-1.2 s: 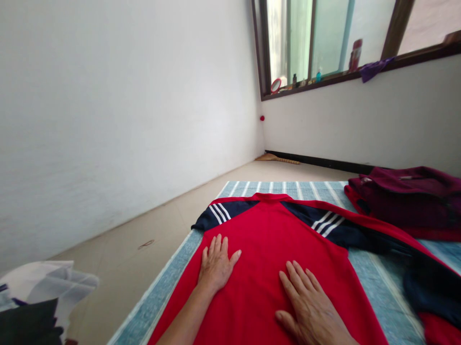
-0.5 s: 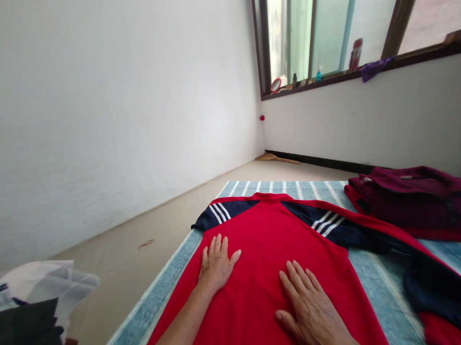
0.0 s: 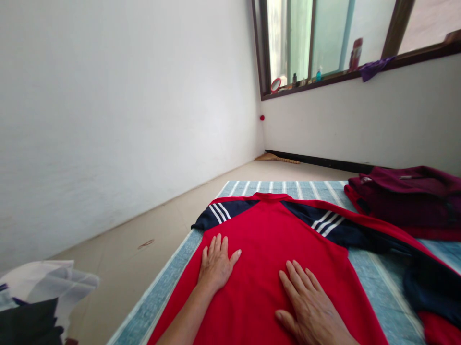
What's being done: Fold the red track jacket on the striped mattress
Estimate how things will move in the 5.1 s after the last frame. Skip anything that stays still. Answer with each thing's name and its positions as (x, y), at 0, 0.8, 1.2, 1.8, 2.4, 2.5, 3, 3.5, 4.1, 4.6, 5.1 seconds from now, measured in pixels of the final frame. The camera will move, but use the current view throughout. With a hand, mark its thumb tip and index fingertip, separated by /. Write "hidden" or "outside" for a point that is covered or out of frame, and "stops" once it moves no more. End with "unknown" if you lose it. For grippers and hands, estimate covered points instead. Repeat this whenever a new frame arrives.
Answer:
right hand: (279, 313)/(278, 276) (279, 312)/(278, 275) (279, 313)/(278, 276) (279, 314)/(278, 276) (278, 313)/(278, 275) (278, 313)/(278, 275) (279, 313)/(278, 276) (277, 312)/(276, 274) (269, 306)/(273, 269) (276, 290)/(275, 271) (280, 288)/(275, 273)

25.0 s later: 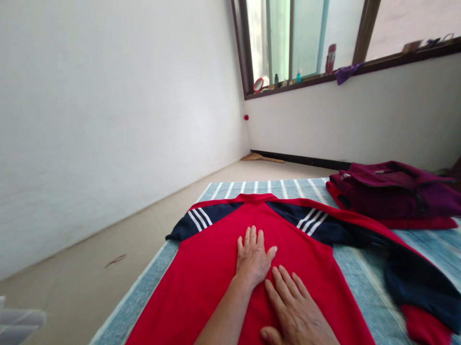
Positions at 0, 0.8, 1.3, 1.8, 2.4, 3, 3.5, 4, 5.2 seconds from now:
right hand: (260, 334)/(263, 283) (253, 331)/(260, 280) (264, 295)/(257, 272) (264, 293)/(256, 271) (257, 310)/(259, 274) (252, 329)/(260, 279) (250, 328)/(260, 276) (251, 321)/(260, 277) (284, 255)/(288, 263)

